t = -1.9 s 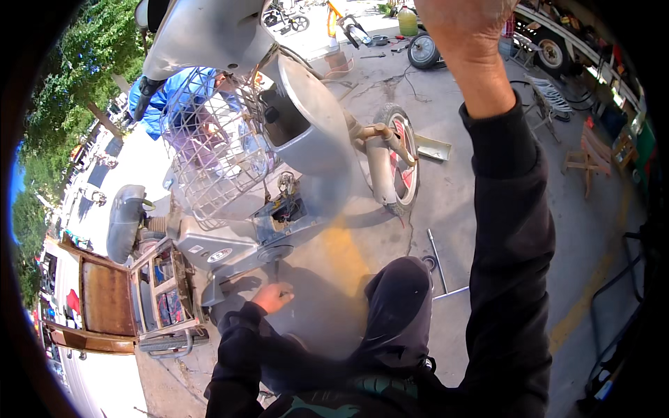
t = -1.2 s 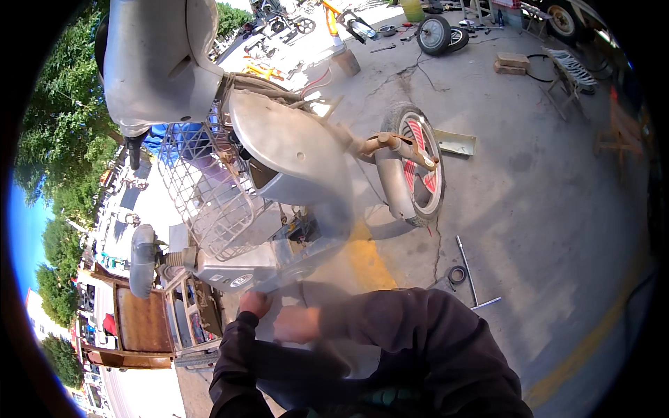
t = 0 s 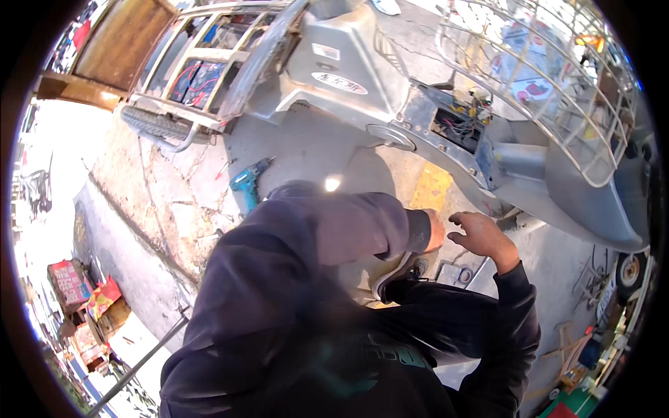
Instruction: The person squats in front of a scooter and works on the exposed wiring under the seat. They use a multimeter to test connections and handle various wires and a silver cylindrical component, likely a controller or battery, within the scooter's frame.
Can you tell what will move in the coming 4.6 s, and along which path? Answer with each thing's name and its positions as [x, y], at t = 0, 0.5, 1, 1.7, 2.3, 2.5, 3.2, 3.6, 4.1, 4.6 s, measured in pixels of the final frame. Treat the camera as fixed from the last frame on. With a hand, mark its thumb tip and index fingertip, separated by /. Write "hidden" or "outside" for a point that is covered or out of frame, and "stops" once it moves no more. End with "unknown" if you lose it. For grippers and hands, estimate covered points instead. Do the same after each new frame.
left hand: [420, 245]/[417, 241] [456, 265]/[454, 263] [405, 234]/[405, 227] [406, 125]/[402, 116] [453, 125]/[449, 118] [438, 111]/[432, 104] [441, 127]/[438, 123] [446, 131]/[442, 128] [478, 97]/[470, 90] [480, 114]/[474, 101]
right hand: [451, 237]/[452, 221] [462, 236]/[454, 223] [437, 253]/[437, 239] [422, 270]/[418, 261] [418, 271]/[417, 264] [420, 276]/[418, 268] [424, 275]/[422, 263] [425, 274]/[423, 262] [434, 279]/[433, 267] [449, 234]/[455, 211]

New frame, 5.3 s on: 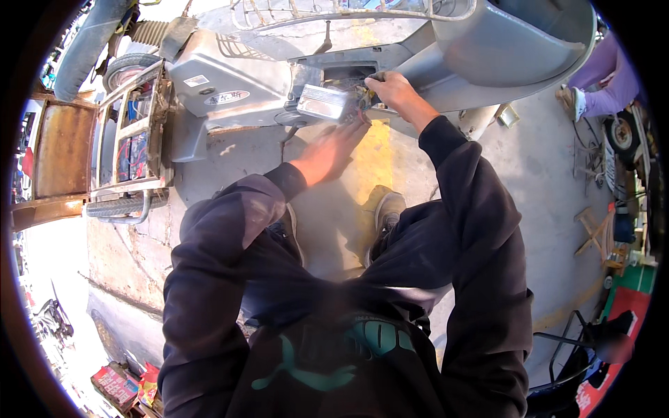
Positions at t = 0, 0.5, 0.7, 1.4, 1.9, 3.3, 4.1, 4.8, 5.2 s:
silver controller box: [322, 102] [312, 91] [335, 102] [351, 138] [355, 146] [357, 149] [361, 139] stops
bundle of colored wires with connectors: [363, 94] [356, 93] [357, 95] [351, 100] [349, 106] [344, 102] [354, 102] stops
left hand: [349, 154]/[369, 123] [334, 123]/[350, 102] [324, 120]/[333, 83] [354, 182]/[359, 164] [353, 166]/[350, 160] [349, 168]/[349, 161] [346, 179]/[348, 167] [340, 160]/[337, 153] [327, 134]/[319, 127]
right hand: [366, 81]/[371, 83] [362, 101]/[362, 93] [363, 104]/[362, 93] [362, 141]/[344, 148] [364, 160]/[366, 153] [361, 153]/[372, 137] [388, 127]/[388, 132] [386, 124]/[384, 126] [380, 124]/[378, 128]

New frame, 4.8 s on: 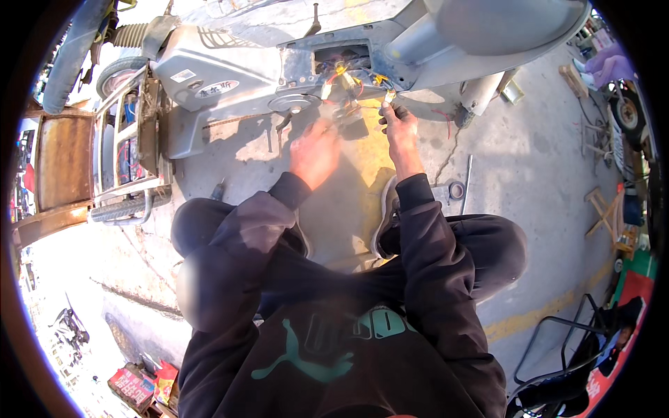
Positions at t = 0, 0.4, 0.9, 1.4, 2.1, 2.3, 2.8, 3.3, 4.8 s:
bundle of colored wires with connectors: [343, 82] [343, 82] [343, 82] [330, 80] [317, 75] [319, 73] [330, 77] [327, 78] [334, 82]
left hand: [337, 143]/[334, 136] [322, 117]/[313, 111] [340, 91]/[332, 72] [322, 84]/[321, 75] [302, 46]/[302, 49] [304, 45]/[305, 47] [331, 51]/[329, 53] [323, 47]/[321, 50] [332, 95]/[325, 94]
right hand: [383, 103]/[382, 105] [377, 103]/[376, 108] [365, 108]/[363, 114] [346, 114]/[349, 117] [353, 111]/[352, 118] [353, 111]/[352, 118] [353, 111]/[350, 117] [348, 120]/[346, 122] [343, 95]/[346, 93]

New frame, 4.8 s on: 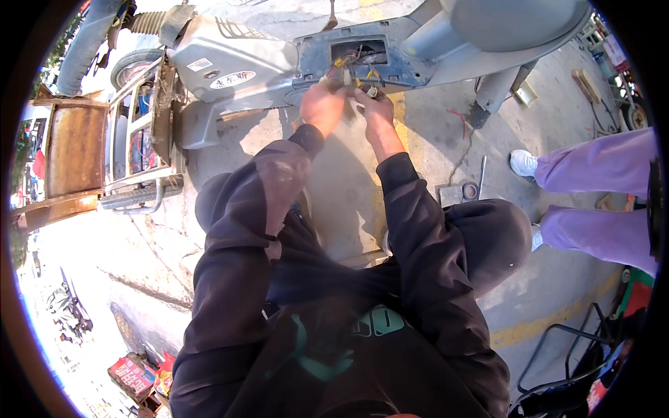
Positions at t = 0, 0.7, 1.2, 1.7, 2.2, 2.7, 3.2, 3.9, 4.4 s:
left hand: [348, 89]/[341, 88] [336, 105]/[336, 98] [333, 88]/[323, 97] [328, 88]/[337, 72] [341, 70]/[341, 70] [338, 79]/[338, 72] [331, 74]/[328, 68] [558, 266]/[595, 200] [460, 204]/[433, 81]
right hand: [358, 90]/[361, 89] [362, 90]/[366, 88] [364, 91]/[368, 87] [367, 90]/[370, 87] [361, 88]/[365, 85] [390, 99]/[396, 99] unknown

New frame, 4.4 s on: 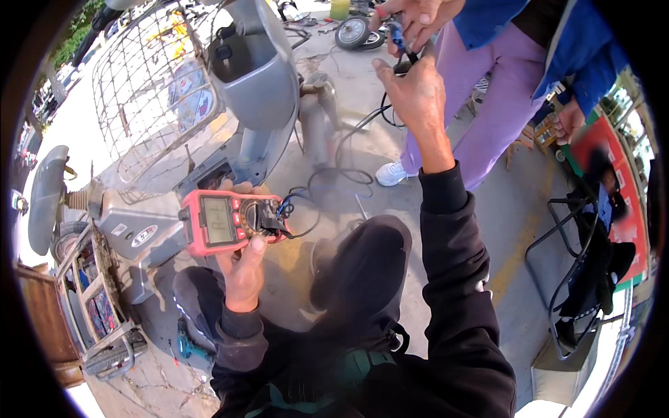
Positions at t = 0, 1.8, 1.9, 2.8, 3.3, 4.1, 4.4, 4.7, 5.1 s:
red multimeter: [234, 220] [117, 252] [105, 251] hidden [234, 263] [241, 265] stops
blue test probe: [397, 38] [239, 263] [230, 262] [249, 269] [292, 217] [238, 252] [242, 250] [244, 263] [249, 283]
red-tipped test probe: hidden hidden hidden hidden [290, 241] [268, 249] hidden hidden hidden
left hand: [264, 236]/[228, 186] [100, 271]/[100, 233] [89, 269]/[89, 231] unknown
right hand: [391, 66]/[425, 56] [236, 249]/[232, 244] [234, 259]/[228, 254] [271, 266]/[271, 262] [297, 241]/[294, 239] [282, 269]/[270, 256] [269, 280]/[257, 273] [275, 300]/[263, 295] [262, 279]/[257, 274]

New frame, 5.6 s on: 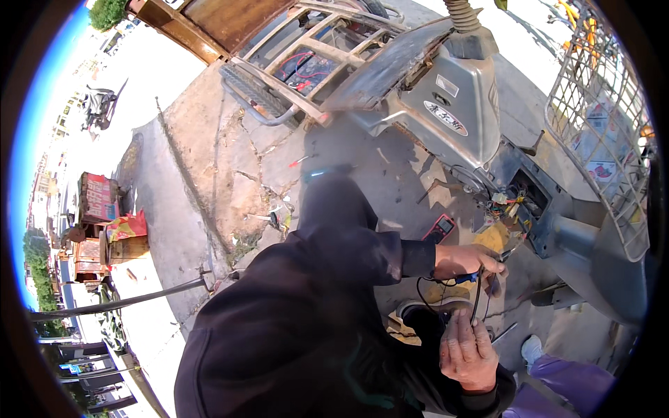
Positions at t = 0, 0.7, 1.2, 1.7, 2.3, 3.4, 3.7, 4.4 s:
blue test probe: [466, 277] [505, 286] [494, 248] [496, 220] [483, 182] [500, 174] [497, 168] [496, 162]
red-tipped test probe: hidden [545, 279] [518, 285] [497, 243] [524, 228] [515, 244] [511, 250] [506, 210]
left hand: [507, 266]/[500, 278] [507, 294]/[510, 288] [501, 248]/[502, 253] [499, 223]/[500, 225] [494, 191]/[498, 188] [498, 188]/[498, 184] stops
right hand: [456, 336]/[458, 320] [526, 286]/[516, 274] [506, 271]/[493, 279] [489, 243]/[493, 235] [514, 226]/[511, 223] [509, 251]/[519, 238] [502, 243]/[512, 238] [488, 217]/[500, 208]

